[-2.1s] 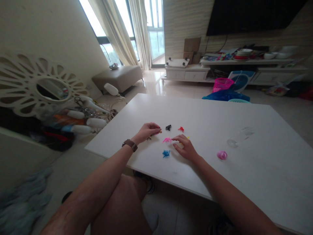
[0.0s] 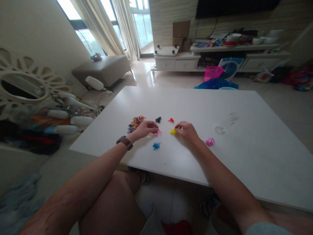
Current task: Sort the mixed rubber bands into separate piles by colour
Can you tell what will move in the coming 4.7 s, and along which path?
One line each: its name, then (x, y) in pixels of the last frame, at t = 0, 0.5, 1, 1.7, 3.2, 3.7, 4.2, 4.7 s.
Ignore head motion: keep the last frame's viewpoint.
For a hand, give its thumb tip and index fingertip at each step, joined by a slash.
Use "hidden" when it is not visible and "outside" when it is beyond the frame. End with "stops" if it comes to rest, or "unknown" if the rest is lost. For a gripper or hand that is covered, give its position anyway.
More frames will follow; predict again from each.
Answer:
red rubber band: hidden (160, 131) (165, 132) (166, 131) (176, 119) (174, 122) hidden hidden
left hand: (161, 130)/(158, 130) (162, 132)/(160, 132) (166, 136)/(165, 136) (163, 135)/(163, 133) (146, 121)/(147, 120) (139, 121)/(139, 121) (139, 129)/(137, 128) (139, 125)/(137, 126)
right hand: (176, 129)/(175, 130) (170, 131)/(169, 131) (167, 135)/(162, 132) (171, 132)/(170, 133) (177, 119)/(176, 118) (175, 123)/(174, 126) stops

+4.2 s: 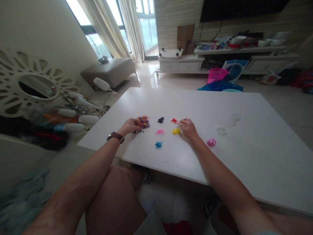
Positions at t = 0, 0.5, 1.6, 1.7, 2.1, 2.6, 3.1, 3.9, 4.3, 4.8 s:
left hand: (142, 129)/(141, 127) (142, 125)/(140, 126) (146, 125)/(144, 123) (146, 124)/(144, 122) (145, 124)/(142, 123) (146, 124)/(143, 123) (146, 125)/(143, 124) (146, 125)/(143, 124) (146, 125)/(143, 124) (163, 129)/(160, 128)
right hand: (179, 123)/(178, 125) (180, 123)/(178, 126) (178, 124)/(177, 128) (178, 124)/(177, 128) (178, 124)/(177, 128) (178, 124)/(177, 128) (177, 125)/(176, 128) (177, 125)/(176, 128) (177, 125)/(176, 128) (166, 133)/(165, 132)

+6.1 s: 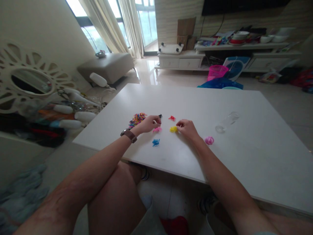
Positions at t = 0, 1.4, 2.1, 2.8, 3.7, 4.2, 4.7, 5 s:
red rubber band: hidden hidden hidden hidden hidden (160, 128) (165, 129) (174, 120)
left hand: (160, 126)/(159, 126) (158, 123)/(155, 123) (161, 129)/(159, 128) (160, 127)/(159, 126) (161, 127)/(159, 126) (162, 127)/(159, 127) (166, 128)/(164, 128) (160, 121)/(158, 121)
right hand: (178, 127)/(176, 127) (165, 130)/(164, 132) (158, 131)/(158, 130) (175, 121)/(174, 122) (182, 128)/(176, 127) (170, 128)/(169, 127) (165, 130)/(165, 132) (175, 121)/(175, 123)

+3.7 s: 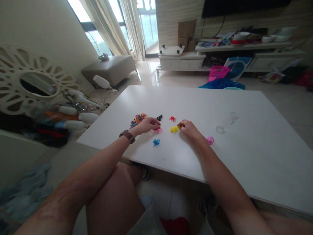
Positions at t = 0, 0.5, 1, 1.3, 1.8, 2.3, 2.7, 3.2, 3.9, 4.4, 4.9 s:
red rubber band: hidden (161, 129) (165, 129) (174, 120) (176, 120) hidden hidden hidden hidden hidden hidden
left hand: (161, 127)/(160, 127) (163, 128)/(160, 127) (167, 128)/(164, 128) (160, 122)/(159, 122) (155, 122)/(154, 121) (158, 117)/(157, 116) (149, 115)/(148, 114) (141, 121)/(140, 120) (141, 126)/(142, 125) (140, 127)/(141, 126) (141, 124)/(139, 125)
right hand: (183, 128)/(177, 127) (171, 128)/(169, 128) (166, 130)/(166, 132) (176, 121)/(175, 123) (179, 118)/(178, 118) (182, 118)/(180, 119) (181, 118)/(181, 120) stops

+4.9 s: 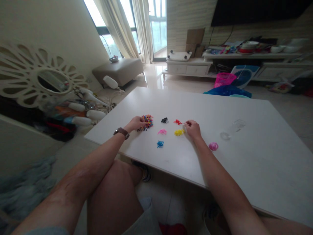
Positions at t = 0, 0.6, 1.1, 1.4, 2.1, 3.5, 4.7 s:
left hand: (146, 125)/(144, 126) (148, 124)/(146, 123) (145, 120)/(144, 121) (153, 126)/(152, 126) (155, 130)/(156, 129) (162, 134)/(161, 134) (146, 123)/(145, 124)

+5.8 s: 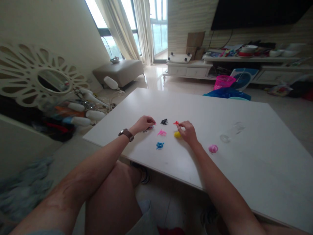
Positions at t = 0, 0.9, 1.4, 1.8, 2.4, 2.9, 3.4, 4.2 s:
pink rubber band: (155, 123) (169, 130) (166, 133) hidden hidden hidden hidden hidden
black rubber band: hidden hidden hidden (160, 127) (161, 124) (159, 125) (162, 120) hidden
left hand: (155, 124)/(155, 125) (167, 130)/(169, 130) (157, 125)/(158, 124) (160, 128)/(160, 129) (160, 128)/(162, 126) (159, 126)/(159, 126) (164, 120)/(162, 119) (150, 124)/(149, 123)
right hand: (178, 126)/(177, 128) (170, 131)/(170, 132) (167, 133)/(167, 134) (164, 131)/(164, 130) (167, 130)/(167, 132) (165, 132)/(166, 133) (168, 131)/(167, 132) (172, 130)/(171, 131)

